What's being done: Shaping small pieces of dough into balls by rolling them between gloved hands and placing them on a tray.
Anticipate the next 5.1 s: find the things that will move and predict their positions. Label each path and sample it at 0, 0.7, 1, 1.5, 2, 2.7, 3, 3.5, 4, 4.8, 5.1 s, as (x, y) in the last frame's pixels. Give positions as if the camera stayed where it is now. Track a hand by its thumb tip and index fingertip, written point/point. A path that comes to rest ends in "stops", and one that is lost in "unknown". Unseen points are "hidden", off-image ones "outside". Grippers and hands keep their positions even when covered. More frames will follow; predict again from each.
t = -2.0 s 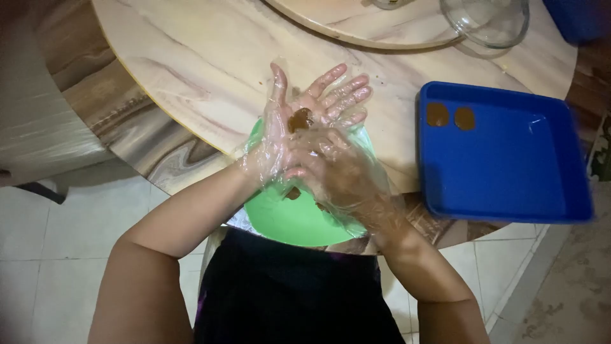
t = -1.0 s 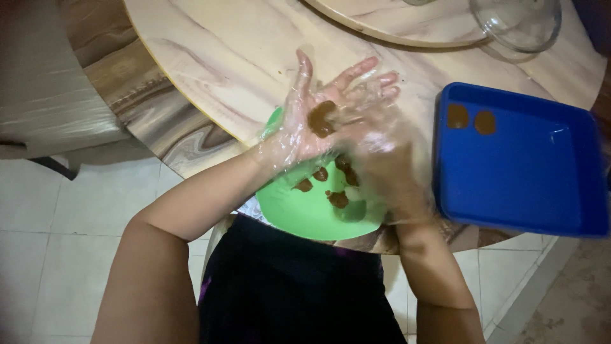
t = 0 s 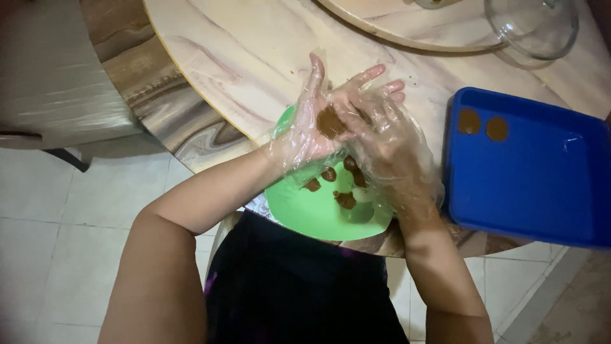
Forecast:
brown dough piece: (331, 121) (326, 121) (331, 121) hidden hidden (344, 141) (340, 143) hidden hidden (337, 111) (335, 114)
left hand: (313, 53)/(385, 68) (307, 51)/(383, 61) (313, 51)/(386, 65) (307, 48)/(384, 59) (306, 51)/(382, 58) (358, 66)/(394, 119) (330, 77)/(384, 104) (325, 72)/(386, 77) (315, 62)/(383, 73) (320, 56)/(387, 70) (318, 56)/(384, 69)
right hand: (341, 130)/(338, 101) (347, 139)/(335, 134) (346, 143)/(368, 107) (313, 153)/(314, 115) (309, 143)/(313, 113) (329, 144)/(337, 124) (333, 139)/(340, 128) (323, 149)/(326, 134) (298, 174)/(320, 112) (304, 172)/(327, 137) (312, 171)/(322, 144)

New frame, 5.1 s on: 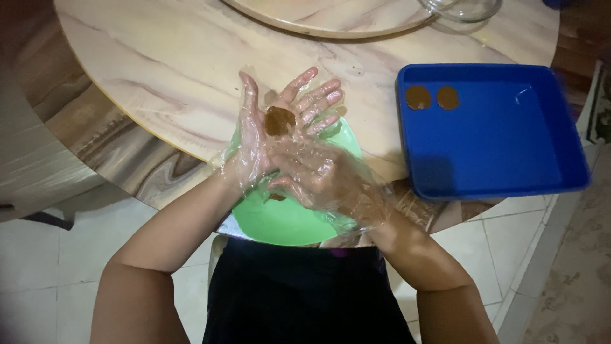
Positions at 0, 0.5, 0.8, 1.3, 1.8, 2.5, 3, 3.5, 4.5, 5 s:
brown dough piece: (280, 121) (288, 132) (294, 145) hidden hidden (288, 126) (294, 135) (286, 134) (301, 130) (311, 124)
left hand: (245, 71)/(316, 68) (264, 77)/(337, 93) (272, 74)/(337, 95) (252, 75)/(323, 78) (240, 73)/(309, 66) (269, 60)/(339, 73) (273, 77)/(337, 85) (265, 73)/(334, 91) (277, 77)/(344, 94) (285, 64)/(343, 96)
right hand: (270, 182)/(270, 155) (292, 134)/(282, 115) (286, 135)/(284, 130) (267, 171)/(262, 140) (267, 164)/(258, 121) (294, 123)/(293, 102) (297, 125)/(288, 127) (306, 141)/(298, 132) (294, 135)/(294, 102) (303, 126)/(305, 111)

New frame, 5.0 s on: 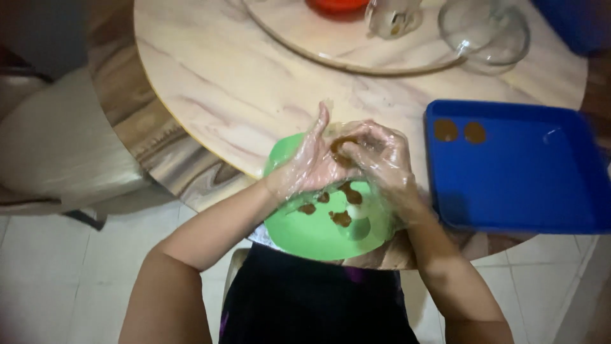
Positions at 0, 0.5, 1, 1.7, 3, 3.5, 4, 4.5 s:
brown dough piece: (344, 147) (331, 151) (319, 154) hidden hidden (321, 161) (321, 152) (326, 160)
left hand: (327, 93)/(374, 125) (311, 97)/(379, 105) (313, 115)/(347, 106) (304, 105)/(362, 113) (290, 102)/(353, 106) (300, 109)/(357, 116) (296, 104)/(356, 114) (302, 107)/(352, 131)
right hand: (337, 148)/(340, 135) (379, 175)/(391, 120) (318, 161)/(317, 138) (336, 161)/(334, 146) (319, 180)/(313, 179) (323, 147)/(324, 140) (320, 149)/(323, 129) (326, 139)/(331, 128)

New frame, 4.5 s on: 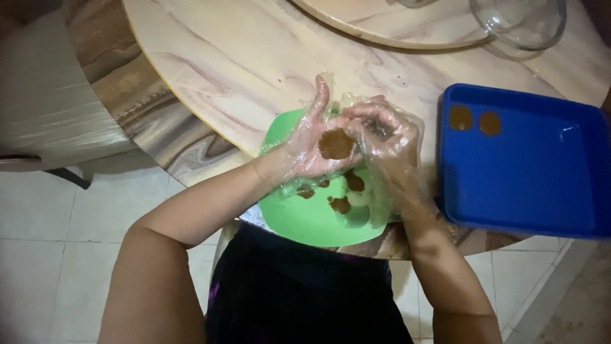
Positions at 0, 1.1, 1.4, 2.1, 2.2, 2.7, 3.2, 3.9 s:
brown dough piece: (336, 144) (337, 138) (335, 138) (332, 129) (335, 132) (337, 130) (340, 128) (334, 138)
left hand: (314, 80)/(369, 115) (313, 82)/(371, 99) (311, 83)/(369, 96) (315, 77)/(378, 90) (319, 77)/(377, 96) (318, 78)/(377, 97) (325, 81)/(365, 122) (327, 77)/(396, 123)
right hand: (341, 122)/(347, 110) (328, 148)/(335, 119) (336, 138)/(348, 125) (331, 143)/(339, 113) (330, 140)/(338, 117) (342, 140)/(340, 130) (323, 139)/(335, 97) (335, 147)/(332, 125)

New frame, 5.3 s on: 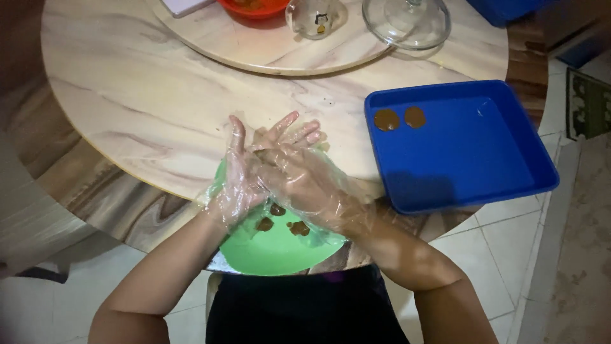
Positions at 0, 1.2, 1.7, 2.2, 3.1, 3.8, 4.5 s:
left hand: (231, 113)/(296, 112) (230, 112)/(298, 114) (235, 115)/(291, 124) (235, 112)/(300, 125) (240, 112)/(302, 123) (238, 119)/(298, 128) (224, 119)/(298, 115)
right hand: (255, 152)/(247, 142) (270, 180)/(254, 153) (268, 181)/(253, 148) (260, 180)/(259, 160) (253, 166)/(250, 157) (260, 178)/(257, 173) (251, 172)/(252, 172)

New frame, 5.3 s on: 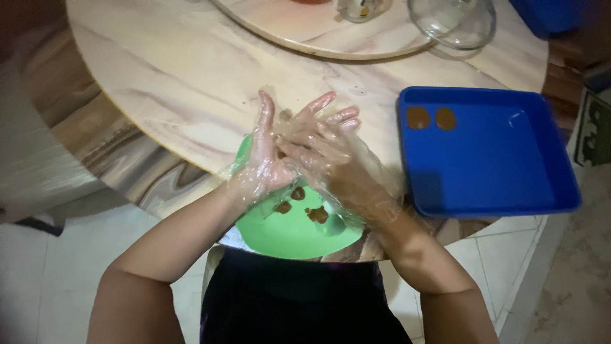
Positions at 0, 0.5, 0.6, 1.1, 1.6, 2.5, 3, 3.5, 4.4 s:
brown dough piece: (282, 151) (290, 149) (293, 151) (297, 158) (303, 148) (292, 160) (287, 165) (294, 165) (301, 168)
left hand: (268, 89)/(338, 98) (265, 81)/(332, 98) (272, 86)/(330, 105) (282, 97)/(331, 123) (272, 97)/(333, 109) (271, 96)/(335, 102) (257, 93)/(338, 96) (271, 84)/(346, 94) (296, 85)/(358, 108)
right hand: (283, 161)/(280, 149) (293, 148)/(289, 134) (289, 150)/(287, 130) (309, 145)/(298, 144) (295, 155)/(294, 135) (291, 156)/(294, 144) (283, 168)/(283, 150) (286, 177)/(279, 144) (290, 183)/(284, 152)

